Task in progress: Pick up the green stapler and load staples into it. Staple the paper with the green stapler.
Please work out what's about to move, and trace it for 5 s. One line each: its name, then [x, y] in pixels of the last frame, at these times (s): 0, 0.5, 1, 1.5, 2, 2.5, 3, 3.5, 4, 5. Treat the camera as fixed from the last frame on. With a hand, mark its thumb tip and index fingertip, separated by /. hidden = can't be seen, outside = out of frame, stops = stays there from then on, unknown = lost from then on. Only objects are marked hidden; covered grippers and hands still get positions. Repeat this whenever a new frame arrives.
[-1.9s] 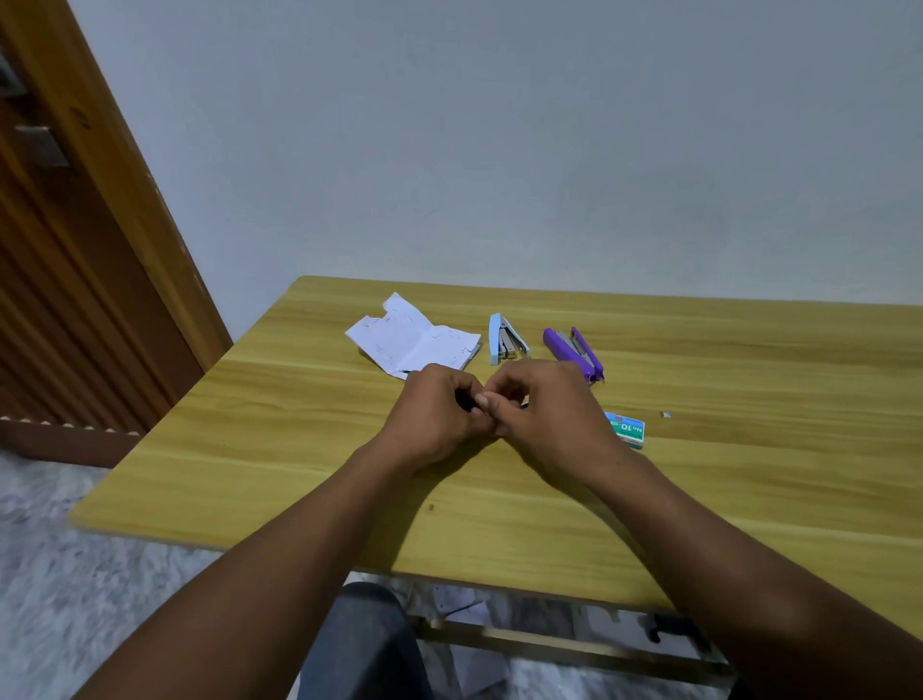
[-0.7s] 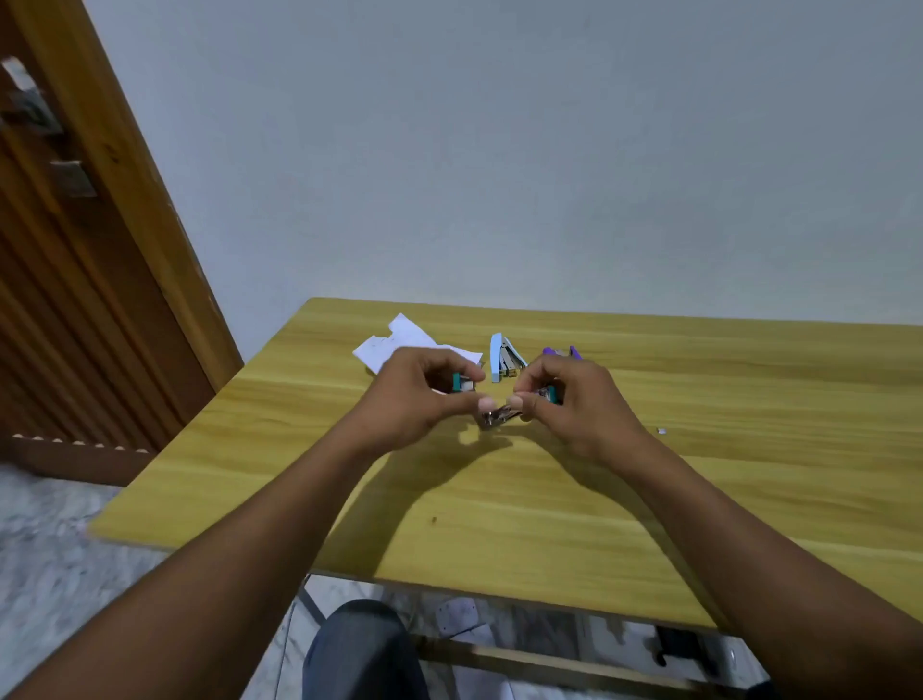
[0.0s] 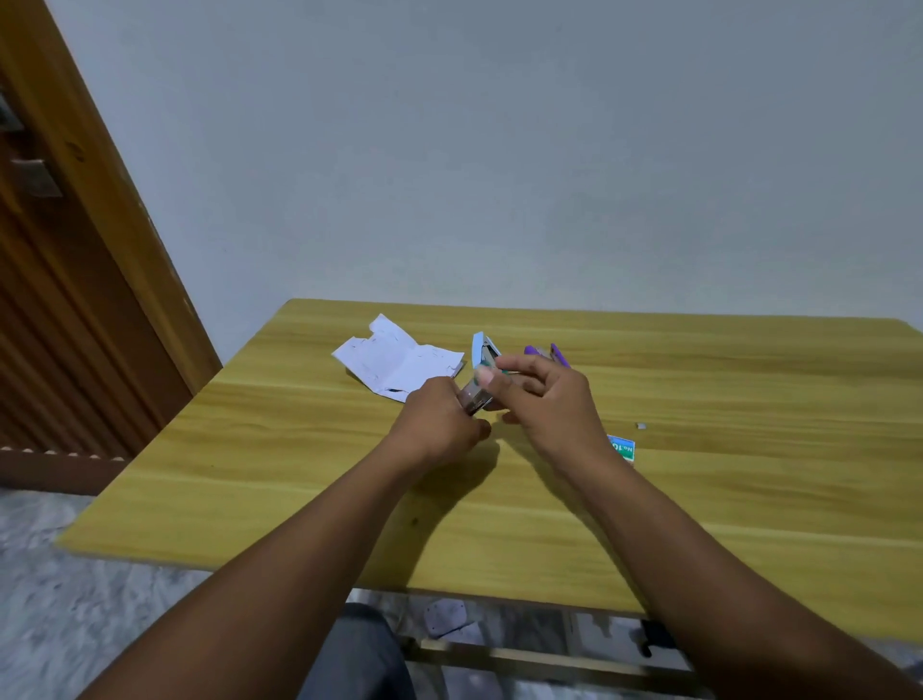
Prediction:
green and silver stapler: [477, 394] [529, 376] [552, 401] [545, 353] [571, 377] [551, 403] [581, 373] [582, 375] [574, 422] [580, 383]
folded white paper: [397, 362] [397, 362] [404, 359] [455, 381] [479, 367] [476, 368] [484, 392] [483, 327] [477, 309] [462, 336]
left hand: [481, 426]/[466, 420] [505, 375]/[504, 392] [383, 376]/[350, 366] [429, 363]/[446, 361] [457, 349]/[455, 348] [440, 362]/[464, 384] [473, 359]/[465, 362] [494, 372]/[485, 355] [491, 350]/[469, 326] [454, 361]/[441, 358]
right hand: [482, 372]/[492, 365] [549, 354]/[538, 356] [534, 331]/[516, 362] [500, 339]/[513, 356] [528, 335]/[533, 365] [527, 336]/[530, 348] [543, 335]/[542, 359] [538, 345]/[540, 362] [549, 370]/[528, 388] [555, 357]/[561, 378]

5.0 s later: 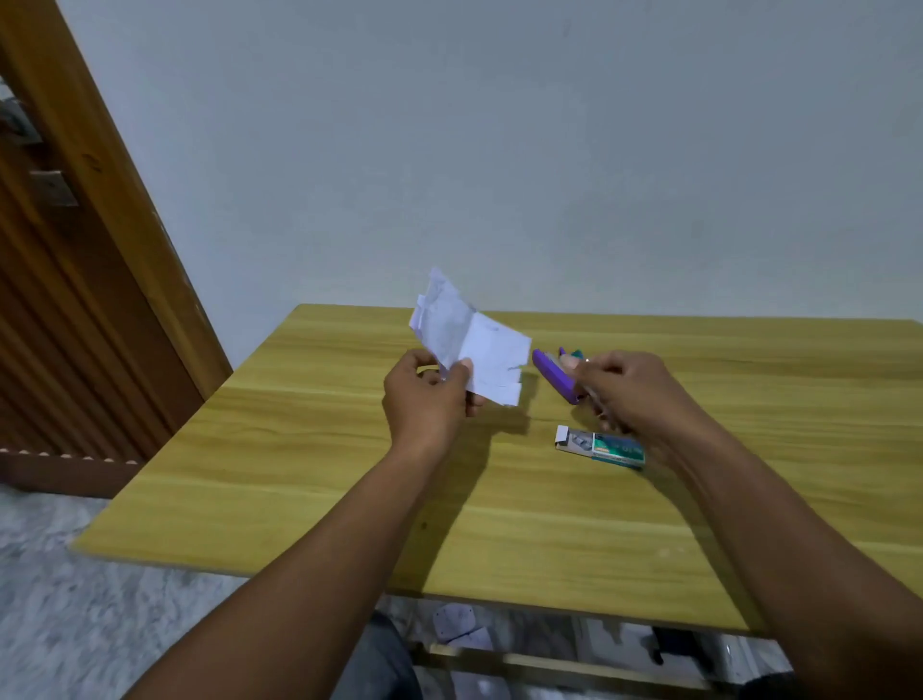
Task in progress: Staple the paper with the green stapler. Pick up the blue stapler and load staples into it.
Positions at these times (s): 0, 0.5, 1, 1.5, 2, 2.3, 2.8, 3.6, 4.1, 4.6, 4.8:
green and silver stapler: [588, 387] [613, 380] [639, 373] stops
light blue stapler: [494, 360] [494, 360] [490, 361] [537, 369] [537, 386] [543, 390] [546, 404] [532, 412] [538, 384] [548, 373] [545, 352]
folded white paper: [470, 341] [433, 370] [417, 368] stops
left hand: [462, 366]/[449, 363] [422, 364]/[345, 360] [440, 401]/[433, 378] [524, 369]/[525, 353] [502, 415]/[499, 375] [496, 404]/[523, 375] [522, 416]/[548, 399] [517, 431]/[526, 419] [500, 399]/[491, 406] [505, 388]/[498, 401] [507, 374]/[506, 382]
right hand: [563, 361]/[570, 382] [582, 352]/[597, 334] [521, 371]/[509, 382] [565, 354]/[558, 367] [607, 372]/[593, 373] [592, 378]/[578, 378] [580, 386]/[567, 386] [562, 389]/[549, 393] [535, 373]/[520, 376] [546, 367]/[532, 362] [552, 364]/[541, 366]

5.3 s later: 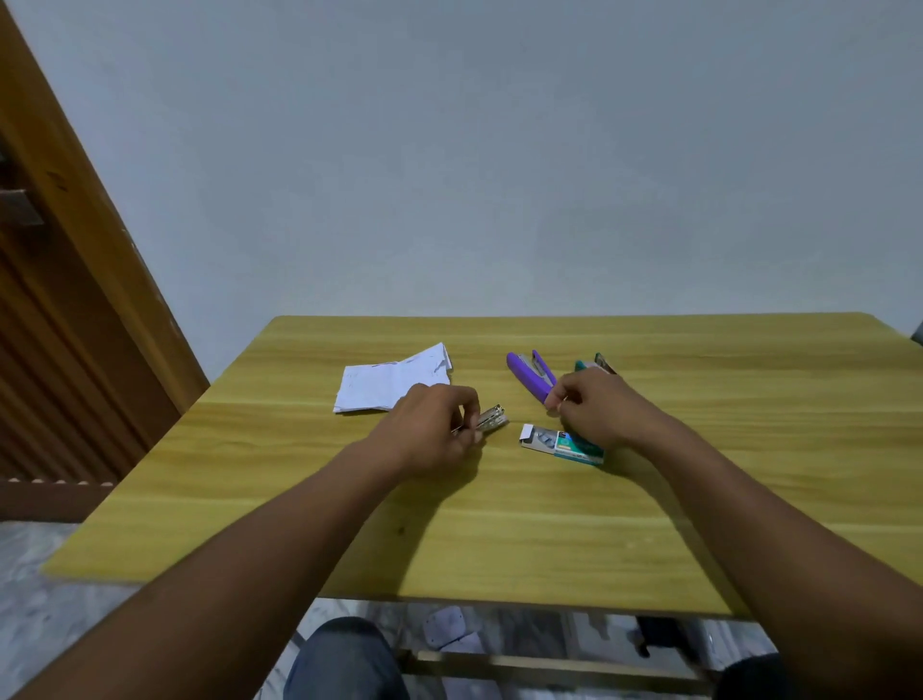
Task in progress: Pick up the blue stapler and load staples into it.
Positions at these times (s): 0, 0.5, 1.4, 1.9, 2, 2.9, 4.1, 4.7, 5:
light blue stapler: [486, 421] [497, 429] [493, 430] [494, 430] [494, 431] [494, 429] [499, 445] [487, 444] [486, 446]
left hand: [478, 432]/[471, 430] [489, 441]/[479, 437] [490, 446]/[473, 439] [490, 446]/[473, 438] [491, 447]/[473, 439] [489, 448]/[471, 440] [496, 456]/[481, 450] stops
right hand: [563, 400]/[545, 413] [538, 430]/[545, 437] [554, 412]/[552, 404] [538, 412]/[538, 406] [534, 409]/[532, 405] [553, 426]/[541, 421] [524, 434]/[517, 423] [505, 444]/[499, 431] [505, 441]/[500, 432]

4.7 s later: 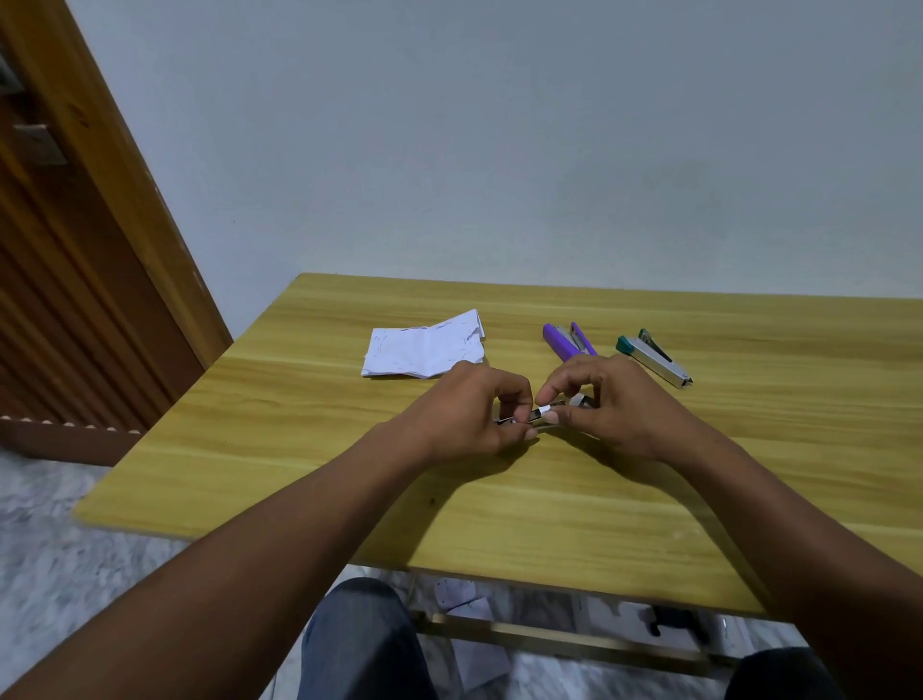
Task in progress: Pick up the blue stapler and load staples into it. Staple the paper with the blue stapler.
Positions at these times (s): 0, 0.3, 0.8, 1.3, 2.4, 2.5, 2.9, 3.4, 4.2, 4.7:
light blue stapler: [525, 419] [524, 420] [528, 419] [528, 408] [548, 355] [551, 347] [614, 378] [593, 393] [617, 383] [603, 395]
folded white paper: [424, 348] [424, 348] [424, 348] [424, 348] [424, 348] [424, 348] [459, 359] [503, 339] [526, 323] [514, 302]
left hand: [535, 429]/[519, 422] [535, 429]/[519, 422] [536, 430]/[525, 420] [526, 426]/[515, 392] [533, 319]/[521, 362] [510, 323]/[501, 352] [460, 386]/[452, 363] [509, 361]/[507, 341] [525, 337]/[495, 298] [512, 331]/[517, 324]
right hand: [544, 419]/[539, 405] [544, 416]/[539, 406] [554, 421]/[543, 388] [561, 393]/[558, 392] [561, 328]/[555, 339] [577, 318]/[574, 329] [612, 321]/[581, 336] [551, 328]/[544, 335] [575, 329]/[573, 321] [583, 320]/[556, 343]

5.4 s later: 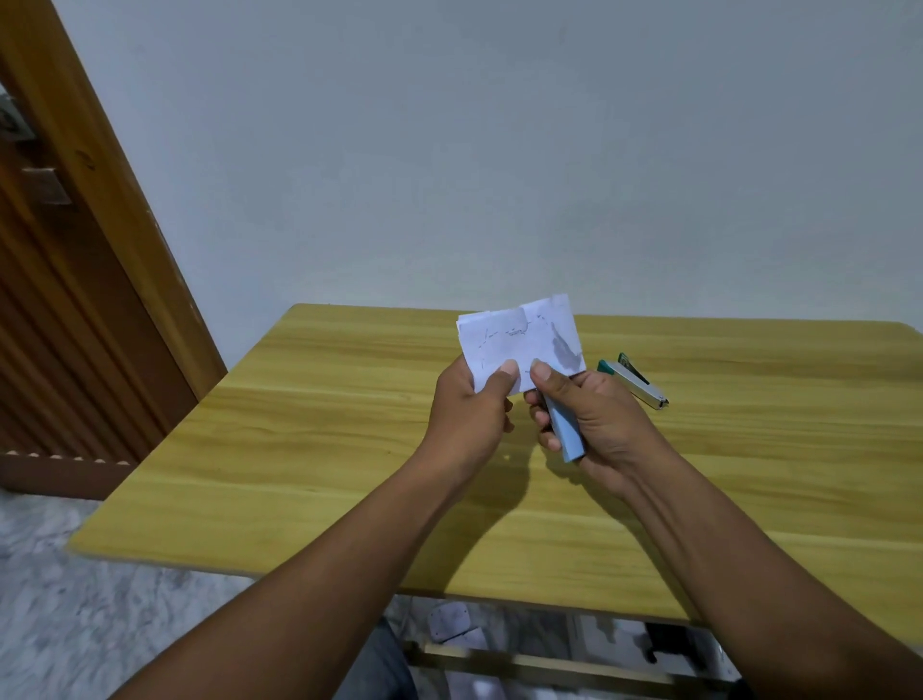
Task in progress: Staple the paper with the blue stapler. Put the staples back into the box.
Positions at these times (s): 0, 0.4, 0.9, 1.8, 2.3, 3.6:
light blue stapler: [562, 423] [589, 388] stops
folded white paper: [521, 345] [474, 355] [440, 380] stops
small green staple box: [565, 436] [565, 436] [565, 436] [586, 449] [562, 450] [565, 458]
left hand: [506, 364]/[521, 359] [470, 366]/[461, 367] [451, 402]/[387, 355] [534, 465]/[534, 448] [525, 483]/[518, 456] [539, 476]/[542, 458]
right hand: [532, 368]/[524, 384] [557, 366]/[567, 388] [572, 370]/[602, 379] [578, 467]/[565, 449] [558, 481]/[550, 462] [551, 477]/[545, 462]

